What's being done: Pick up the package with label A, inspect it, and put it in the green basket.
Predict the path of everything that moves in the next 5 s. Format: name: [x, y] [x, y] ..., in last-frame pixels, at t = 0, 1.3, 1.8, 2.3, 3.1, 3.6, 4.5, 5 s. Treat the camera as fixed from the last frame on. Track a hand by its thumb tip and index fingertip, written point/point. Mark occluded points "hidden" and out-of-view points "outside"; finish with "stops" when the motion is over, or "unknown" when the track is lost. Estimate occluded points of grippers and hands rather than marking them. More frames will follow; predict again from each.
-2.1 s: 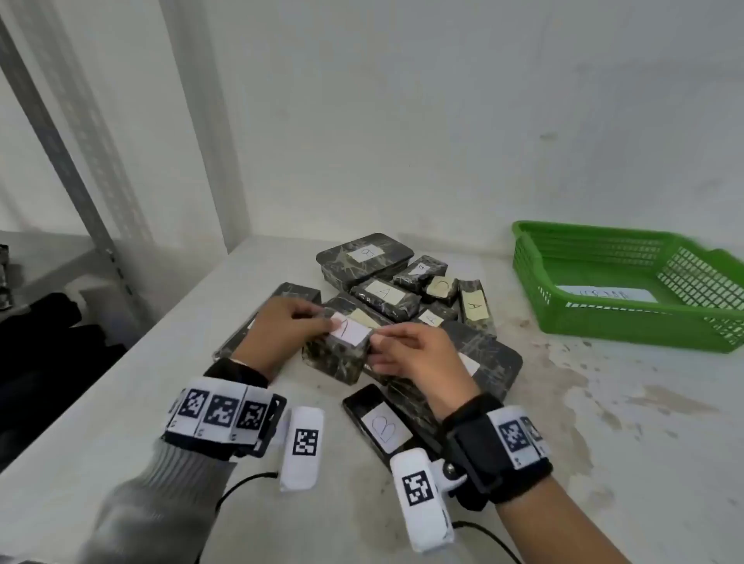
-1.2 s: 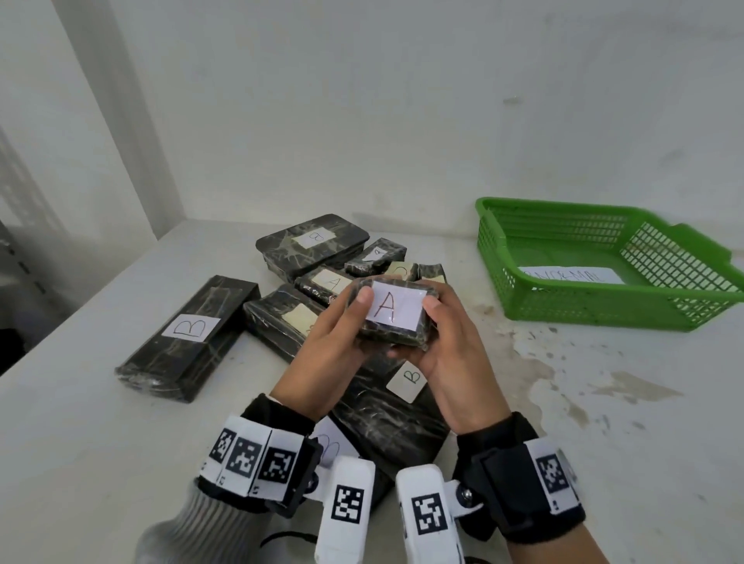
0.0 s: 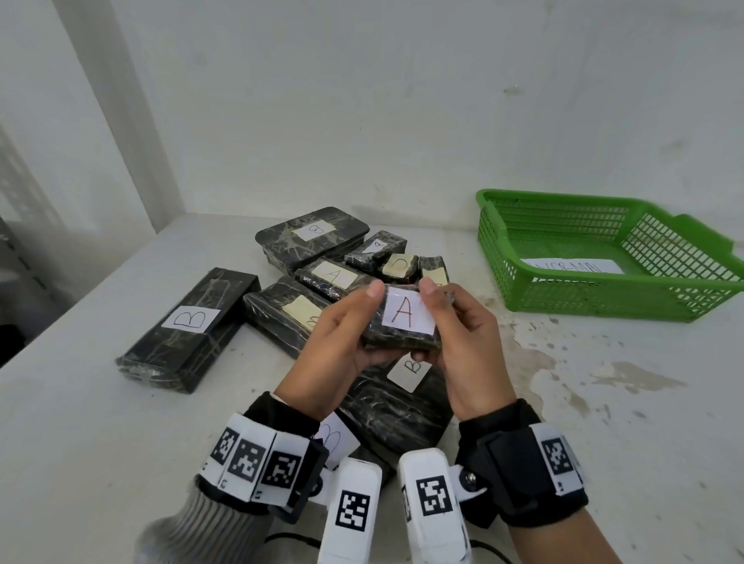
small black wrapped package labeled A: [403, 317] [397, 304] [399, 303] [399, 312] [403, 319] [403, 319] [384, 290] [383, 304]
left hand: [374, 285]/[410, 296] [362, 282]/[402, 286] [381, 296]/[402, 292] [376, 295]/[402, 298] [370, 291]/[404, 292] [383, 303]/[401, 295] [353, 283]/[373, 258] [347, 278]/[370, 280]
right hand: [423, 284]/[414, 307] [416, 291]/[404, 277] [401, 305]/[406, 281] [422, 287]/[415, 297] [422, 287]/[422, 308] [421, 288]/[420, 308] [429, 278]/[410, 260] [411, 287]/[401, 278]

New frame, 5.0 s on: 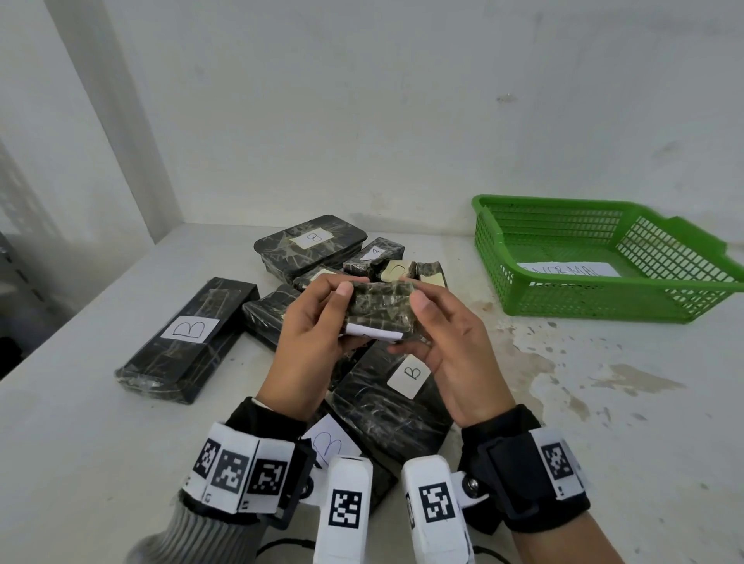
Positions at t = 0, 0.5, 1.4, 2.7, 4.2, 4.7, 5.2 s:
small black wrapped package labeled A: [381, 310] [393, 323] [390, 318] [385, 300] [393, 326] [396, 324] [392, 314]
left hand: [345, 285]/[368, 287] [375, 292]/[381, 304] [371, 308]/[376, 293] [367, 289]/[365, 260] [379, 294]/[380, 311] [379, 304]/[389, 306] [370, 304]/[380, 297]
right hand: [409, 293]/[399, 284] [419, 299]/[418, 313] [407, 317]/[407, 295] [423, 296]/[408, 274] [417, 292]/[414, 314] [402, 306]/[421, 318] [401, 311]/[406, 292]

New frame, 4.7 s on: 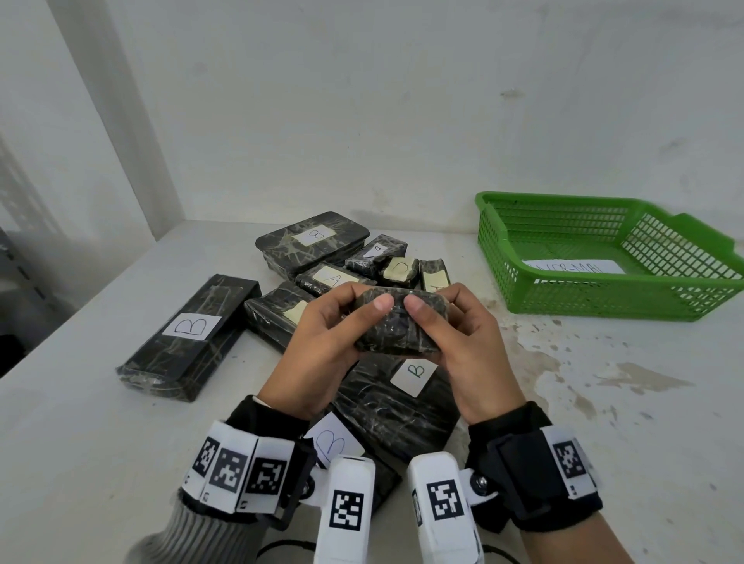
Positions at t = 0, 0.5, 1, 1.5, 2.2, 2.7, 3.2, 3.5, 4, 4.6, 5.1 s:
small black wrapped package labeled A: [399, 321] [394, 311] [387, 305] [388, 297] [386, 306] [390, 312] [397, 319] [398, 318] [392, 315] [391, 304] [399, 308]
left hand: [382, 301]/[392, 303] [373, 301]/[383, 294] [370, 305]/[368, 275] [368, 291]/[372, 266] [364, 288]/[370, 270] [366, 284]/[375, 278] [383, 309]/[387, 290] [393, 312]/[388, 287] [377, 294]/[381, 285] [356, 299]/[357, 272] [388, 311]/[382, 275]
right hand: [405, 303]/[424, 315] [404, 308]/[409, 290] [413, 304]/[409, 273] [429, 283]/[420, 257] [417, 304]/[410, 272] [417, 304]/[413, 286] [425, 296]/[424, 301] [412, 306]/[419, 298] [401, 314]/[413, 291] [412, 300]/[421, 270] [419, 303]/[416, 286]

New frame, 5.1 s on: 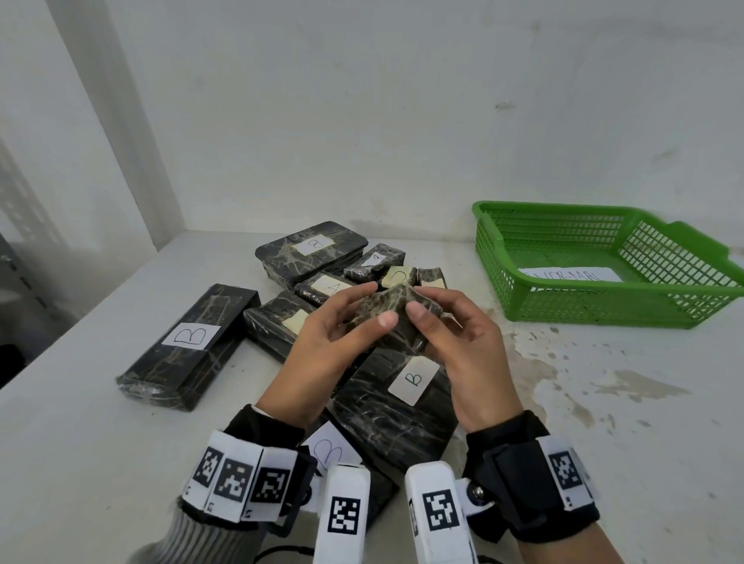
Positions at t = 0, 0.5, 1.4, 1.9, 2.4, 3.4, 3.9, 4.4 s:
small black wrapped package labeled A: [396, 316] [392, 319] [399, 323] [389, 331] [384, 326] [393, 316] [390, 313] [400, 324]
left hand: [385, 319]/[379, 284] [378, 314]/[386, 285] [389, 325]/[393, 293] [374, 311]/[387, 302] [366, 300]/[385, 302] [376, 333]/[372, 281] [376, 310]/[379, 284] [382, 328]/[392, 293]
right hand: [416, 311]/[413, 294] [421, 303]/[396, 295] [426, 301]/[398, 307] [403, 315]/[390, 314] [379, 333]/[382, 308] [394, 330]/[420, 273] [406, 303]/[402, 276] [418, 295]/[395, 303]

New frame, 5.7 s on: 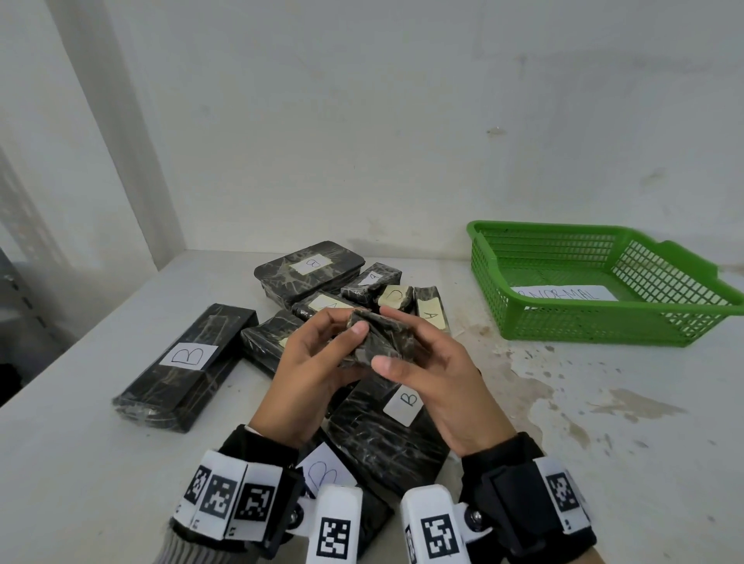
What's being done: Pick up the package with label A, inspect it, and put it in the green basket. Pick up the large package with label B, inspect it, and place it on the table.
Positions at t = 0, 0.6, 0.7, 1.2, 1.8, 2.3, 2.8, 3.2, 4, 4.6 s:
small black wrapped package labeled A: [380, 340] [375, 339] [376, 339] [378, 318] [459, 306] [595, 233] [533, 227] [503, 250] [503, 258] [503, 258]
left hand: [363, 326]/[371, 322] [358, 324]/[368, 320] [359, 325]/[366, 321] [365, 322]/[369, 301] [415, 291]/[425, 298] [511, 263]/[491, 257] [501, 282]/[493, 262] [500, 281]/[502, 264] [508, 280]/[495, 276] [386, 330]/[385, 333]
right hand: [372, 364]/[380, 313] [380, 368]/[380, 312] [379, 367]/[382, 309] [393, 367]/[403, 300] [478, 319]/[471, 283] [618, 224]/[587, 235] [536, 216]/[543, 231] [507, 240]/[514, 251] [522, 227]/[535, 234] [458, 327]/[461, 328]

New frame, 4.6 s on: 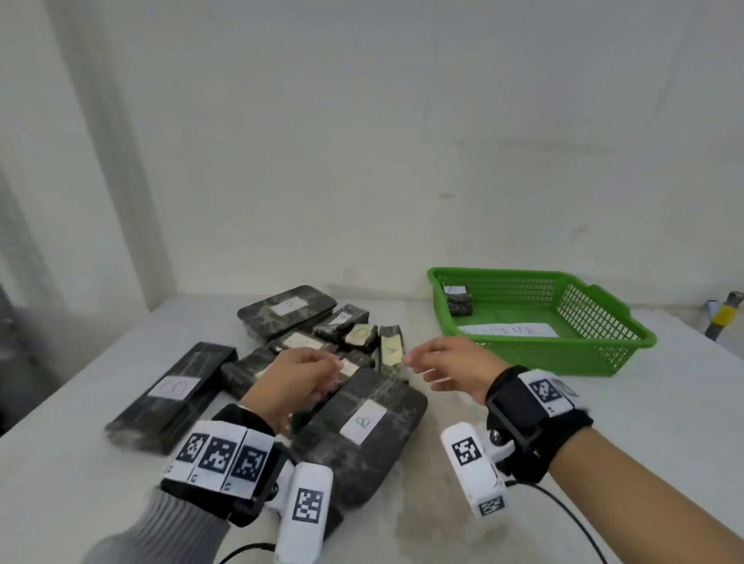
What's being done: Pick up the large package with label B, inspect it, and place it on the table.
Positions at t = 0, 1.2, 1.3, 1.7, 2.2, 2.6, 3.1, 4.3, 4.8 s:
large flat black wrapped package labeled B: [363, 423] [348, 370] [346, 374] [350, 389] [348, 403] [351, 411] [353, 413] [345, 387] [341, 386]
left hand: [340, 364]/[340, 367] [292, 340]/[294, 345] [290, 338]/[296, 343] [310, 374]/[317, 357] [306, 371]/[315, 364] [311, 362]/[328, 369] [325, 381]/[317, 376] [314, 414]/[311, 362] [316, 423]/[308, 361]
right hand: [401, 361]/[408, 362] [377, 393]/[386, 371] [376, 398]/[387, 368] [398, 377]/[386, 355] [397, 373]/[381, 362] [402, 367]/[381, 375] [384, 380]/[380, 373] [367, 420]/[385, 358] [371, 416]/[385, 357]

